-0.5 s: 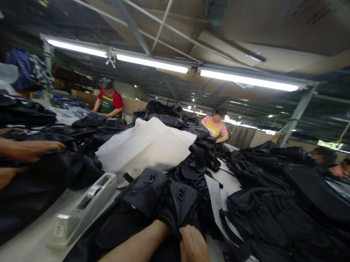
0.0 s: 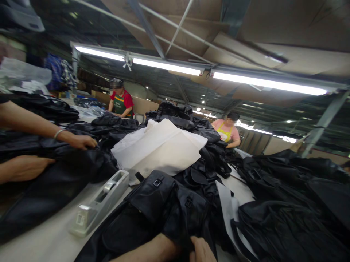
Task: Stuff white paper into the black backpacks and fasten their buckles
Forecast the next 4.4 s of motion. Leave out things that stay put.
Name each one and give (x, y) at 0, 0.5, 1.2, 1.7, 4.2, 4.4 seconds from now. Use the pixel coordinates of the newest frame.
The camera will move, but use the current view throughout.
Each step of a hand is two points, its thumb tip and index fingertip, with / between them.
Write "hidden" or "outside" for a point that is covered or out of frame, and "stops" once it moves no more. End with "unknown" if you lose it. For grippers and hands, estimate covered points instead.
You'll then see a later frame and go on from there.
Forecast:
black backpack with two buckled front pockets: (156, 234) (150, 238) (143, 239) (148, 236) (155, 220) (160, 224)

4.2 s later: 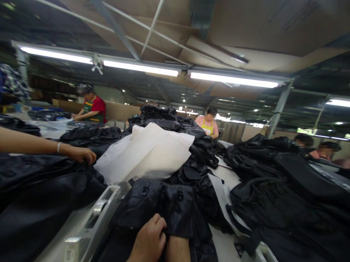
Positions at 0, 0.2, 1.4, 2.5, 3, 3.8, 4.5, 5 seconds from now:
black backpack with two buckled front pockets: (159, 227) (164, 229) (170, 226) (165, 225) (162, 252) (159, 254) (170, 221) (171, 215)
left hand: (157, 235)/(165, 233) (180, 211)/(182, 207) (180, 218)/(181, 194) (175, 220)/(175, 195) outside (126, 252)/(132, 248) (144, 204)/(147, 198) (152, 204)/(150, 212)

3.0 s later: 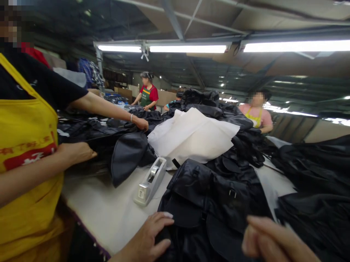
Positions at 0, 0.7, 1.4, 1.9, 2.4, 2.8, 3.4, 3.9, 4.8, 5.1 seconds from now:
black backpack with two buckled front pockets: (208, 218) (208, 219) (211, 198) (213, 194) (216, 201) (210, 199) stops
left hand: (163, 238)/(173, 222) (181, 206)/(184, 205) (188, 177)/(191, 174) (195, 180)/(193, 185) (194, 175)/(194, 181) (195, 192)/(193, 190) (195, 176)/(197, 179) (193, 177)/(190, 183) (198, 167)/(196, 176) (198, 176)/(194, 178)

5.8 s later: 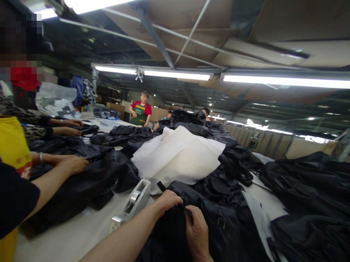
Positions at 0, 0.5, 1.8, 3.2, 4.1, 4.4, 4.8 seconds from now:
black backpack with two buckled front pockets: (196, 231) (194, 231) (193, 233) (196, 261) outside outside outside
left hand: (181, 202)/(179, 205) (180, 202)/(179, 206) (176, 211)/(179, 215) (171, 229)/(170, 220) outside outside outside/(220, 253)
right hand: (188, 214)/(185, 210) (187, 199)/(185, 203) (181, 212)/(181, 220) (238, 236)/(235, 233) unknown

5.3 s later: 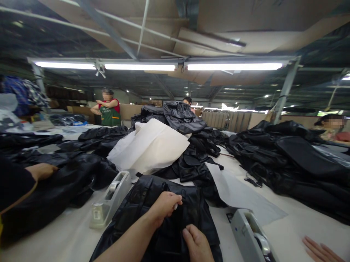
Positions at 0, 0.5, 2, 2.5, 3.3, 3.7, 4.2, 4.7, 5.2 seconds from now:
left hand: (182, 196)/(181, 205) (183, 197)/(181, 206) (184, 204)/(181, 213) (184, 204)/(181, 211) (183, 203)/(182, 209) (182, 203)/(181, 209) (183, 206)/(180, 209) (178, 211)/(180, 216) (176, 213)/(178, 217)
right hand: (184, 229)/(187, 240) (187, 205)/(187, 215) (183, 241)/(178, 234) (189, 232)/(186, 226) (188, 223)/(183, 220) (187, 210)/(185, 207) (182, 194)/(183, 199) (181, 210)/(186, 223) (180, 203)/(185, 215)

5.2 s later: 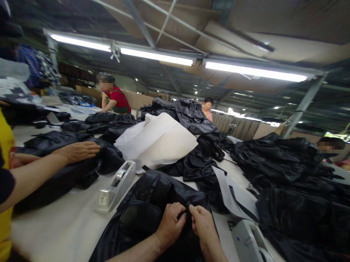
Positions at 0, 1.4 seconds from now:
right hand: (189, 204)/(192, 216) (188, 204)/(187, 199)

